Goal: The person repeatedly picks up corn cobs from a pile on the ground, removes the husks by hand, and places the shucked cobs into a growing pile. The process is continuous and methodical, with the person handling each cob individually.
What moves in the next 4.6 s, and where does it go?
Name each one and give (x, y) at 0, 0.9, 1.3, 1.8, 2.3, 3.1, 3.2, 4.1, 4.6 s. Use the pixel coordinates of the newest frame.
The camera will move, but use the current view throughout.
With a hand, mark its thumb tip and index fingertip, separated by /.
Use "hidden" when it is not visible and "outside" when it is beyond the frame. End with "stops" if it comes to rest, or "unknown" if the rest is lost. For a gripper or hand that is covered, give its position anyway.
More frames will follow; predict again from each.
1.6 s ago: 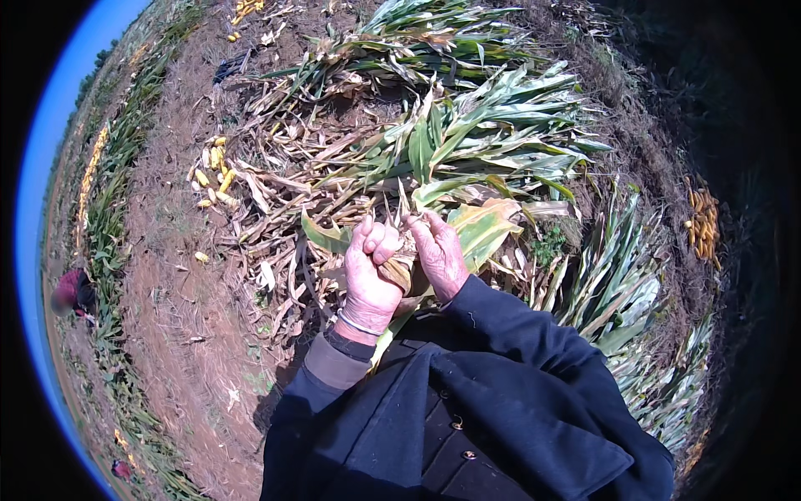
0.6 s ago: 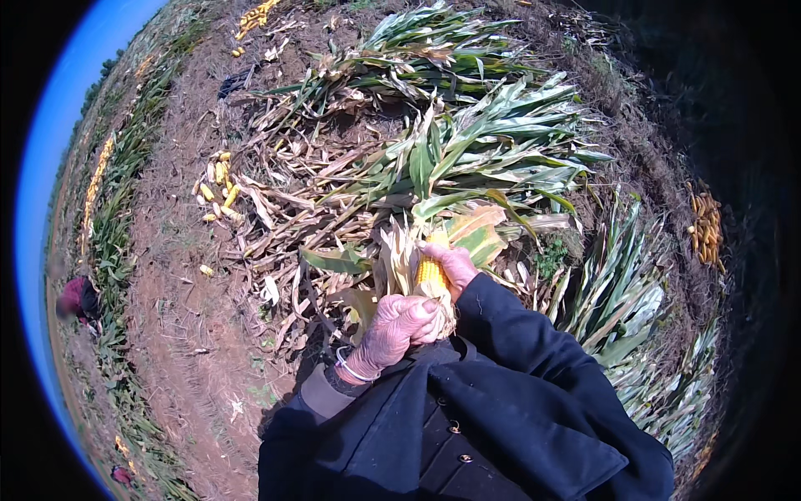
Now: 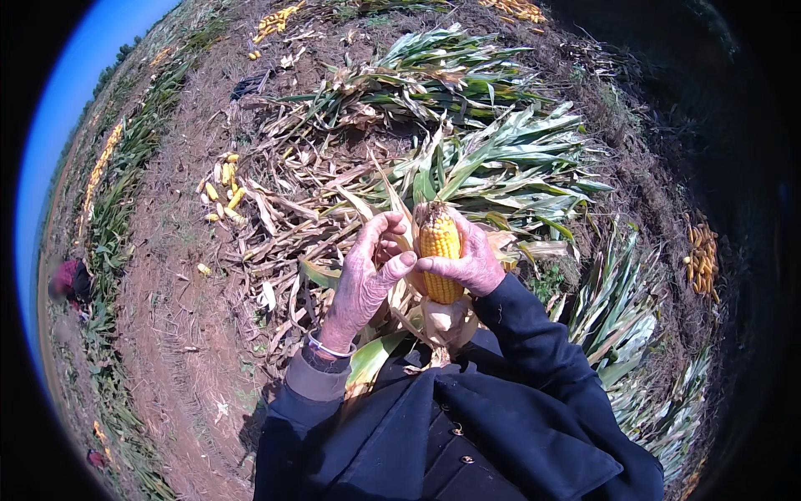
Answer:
short yellow corn cob: (439, 256) (469, 242) (476, 233) (449, 235) (407, 299) (418, 242) (405, 251) (397, 261) (304, 271)
leafy corn stalk: (398, 307) (400, 320) (399, 307) (372, 293) (387, 328) (410, 312) (410, 312) (410, 312) (376, 298)
left hand: (412, 253)/(396, 219) (378, 254)/(388, 267) (371, 246)/(341, 206) (462, 291)/(446, 247) (473, 329)/(475, 309) (430, 270)/(405, 231) (403, 263)/(407, 240) (377, 264)/(407, 253) (294, 267)/(312, 268)
right hand: (418, 266)/(423, 211) (475, 219)/(462, 211) (455, 229)/(467, 203) (455, 219)/(439, 200) (410, 316)/(399, 285) (435, 228)/(423, 210) (426, 236)/(417, 220) (427, 214)/(427, 201) (347, 325)/(348, 314)

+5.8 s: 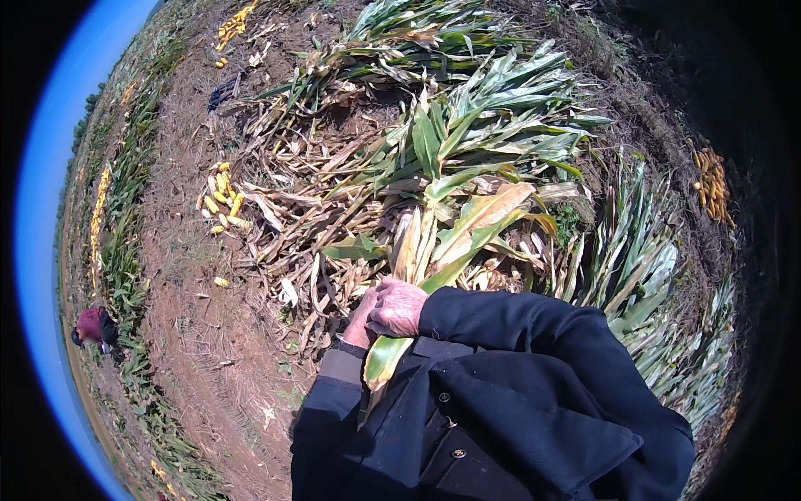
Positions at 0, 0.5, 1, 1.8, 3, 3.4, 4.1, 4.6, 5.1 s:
leafy corn stalk: (407, 282) (402, 250) (436, 287) (430, 276) (376, 273) (371, 268) (404, 265) (412, 266) (377, 236)
long corn cob with pale husk: (407, 248) (396, 180) (435, 196) (428, 210) (360, 213) (370, 199) (418, 191) (427, 162) (407, 181)
left hand: (388, 294)/(394, 286) (393, 232)/(396, 228) (427, 309)/(407, 295) (429, 304)/(409, 289) (391, 270)/(393, 272) (393, 274)/(391, 265) (417, 297)/(398, 291) (426, 285)/(413, 271) (423, 283)/(419, 268)
right hand: (376, 327)/(387, 322) (382, 324)/(397, 318) (445, 114)/(443, 117) (448, 114)/(454, 116) (386, 332)/(399, 331) (418, 220)/(403, 218) (404, 112)/(428, 120) (361, 240)/(378, 234) (385, 307)/(397, 296)

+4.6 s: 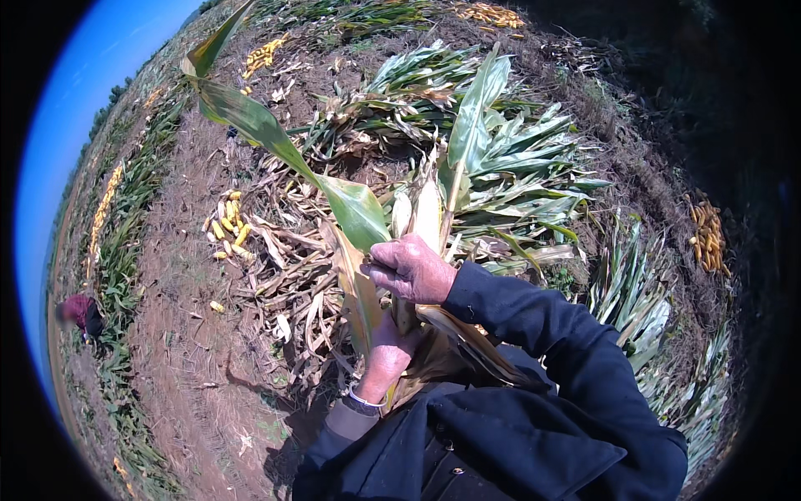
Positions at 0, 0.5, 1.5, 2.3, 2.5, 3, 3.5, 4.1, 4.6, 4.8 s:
leafy corn stalk: (407, 313) (379, 283) (472, 332) (374, 257) (333, 197) (616, 203) (622, 396) hidden hidden hidden
long corn cob with pale husk: (427, 225) (409, 240) (399, 308) (540, 337) (563, 352) (615, 399) (644, 429) (586, 298) (499, 272) (483, 284)
left hand: (418, 330)/(407, 317) (415, 327)/(413, 314) (474, 371)/(470, 371) (383, 270)/(369, 267) (351, 195)/(339, 186) (627, 147)/(623, 143) (627, 395)/(623, 383) (576, 374)/(600, 342) (484, 299)/(482, 260) (468, 313)/(468, 266)
right hand: (368, 283)/(382, 280) (383, 339)/(392, 332) (358, 238)/(361, 248) (543, 298)/(537, 301) (568, 328)/(562, 329) (639, 376)/(632, 371) (669, 414)/(666, 415) (616, 280)/(610, 282) (527, 244)/(521, 244) (509, 243)/(508, 245)

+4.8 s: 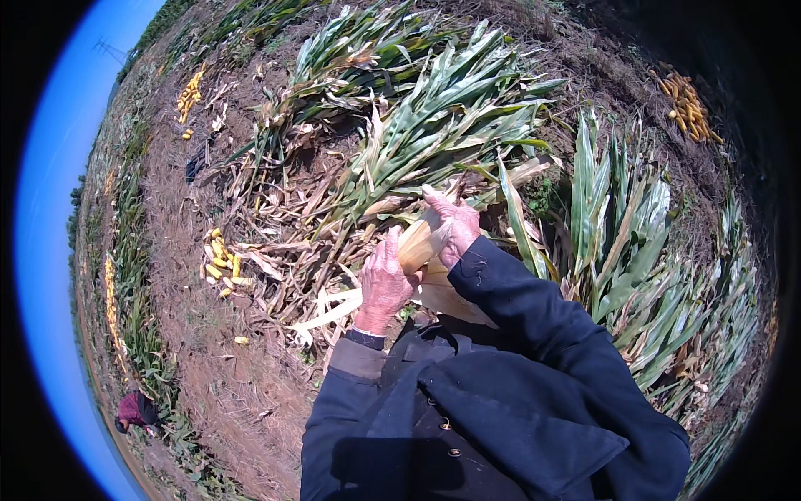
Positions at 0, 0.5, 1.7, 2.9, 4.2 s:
long corn cob with pale husk: (419, 240) (421, 266) (265, 292) (321, 260) (327, 254)
left hand: (419, 273)/(396, 228) (441, 313)/(426, 287) (222, 278)/(236, 275) (268, 259)/(260, 251) (308, 252)/(301, 251)
right hand: (428, 190)/(431, 190) (412, 208)/(403, 221) (383, 273)/(388, 287) (340, 302)/(336, 256) (348, 294)/(351, 259)

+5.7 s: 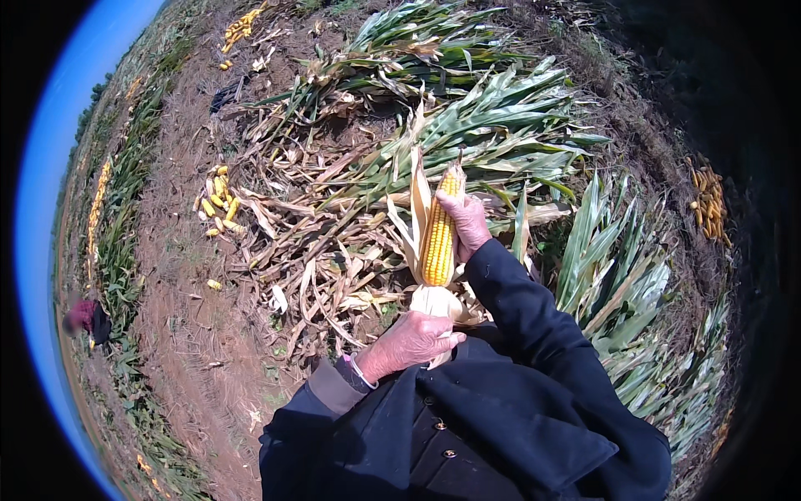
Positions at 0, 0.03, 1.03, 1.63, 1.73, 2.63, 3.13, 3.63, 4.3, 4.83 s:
long corn cob with pale husk: (442, 228) (441, 225) (421, 266) (414, 269) (411, 277) (443, 238) (405, 257) (390, 277) (298, 261) (300, 274)
left hand: (460, 339)/(444, 337) (459, 341)/(443, 337) (395, 245)/(391, 239) (397, 255)/(356, 214) (400, 252)/(394, 232) (313, 278)/(299, 267) (430, 293)/(401, 256) (417, 298)/(405, 275) (322, 264)/(311, 247) (284, 271)/(300, 251)
right hand: (433, 197)/(433, 193) (433, 196)/(434, 188) (403, 279)/(400, 244) (396, 277)/(395, 241) (391, 282)/(391, 241) (437, 215)/(443, 200) (384, 241)/(390, 215) (416, 211)/(401, 217) (384, 277)/(386, 223) (349, 332)/(337, 302)

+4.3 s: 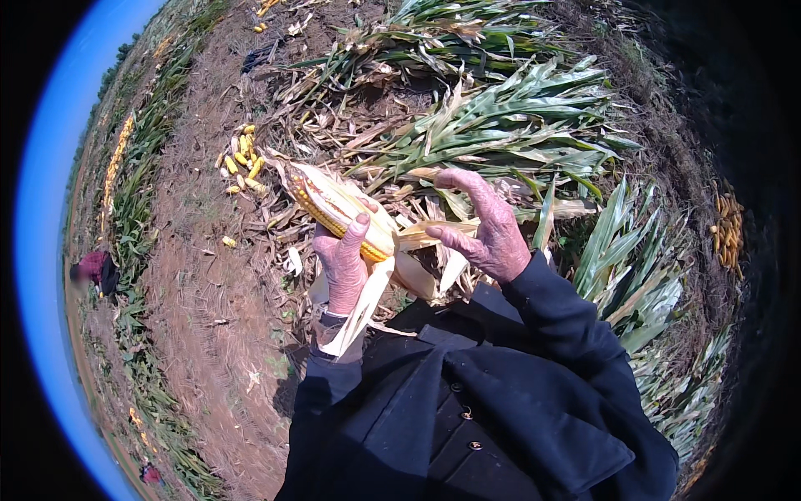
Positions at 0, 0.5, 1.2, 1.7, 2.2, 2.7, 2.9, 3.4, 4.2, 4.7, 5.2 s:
long corn cob with pale husk: (338, 210) (338, 224) (359, 236) (393, 235) (345, 246) (314, 257) (332, 257) (377, 314) (402, 336) (399, 335) (391, 326)
left hand: (366, 215)/(353, 198) (324, 216)/(341, 200) (367, 235)/(368, 215) (416, 239)/(410, 230) (318, 251)/(340, 206) (257, 253)/(304, 223) (265, 247)/(298, 220) (371, 342)/(382, 300) (402, 349)/(414, 343) (395, 345)/(412, 342) (384, 332)/(406, 335)
right hand: (430, 236)/(440, 181) (382, 292)/(370, 260) (372, 313)/(369, 292) (384, 328)/(374, 285) (383, 330)/(363, 289) (359, 334)/(355, 306) (373, 287)/(372, 264) (432, 259)/(436, 256) (437, 298)/(425, 280) (431, 301)/(416, 282) (430, 298)/(435, 290)

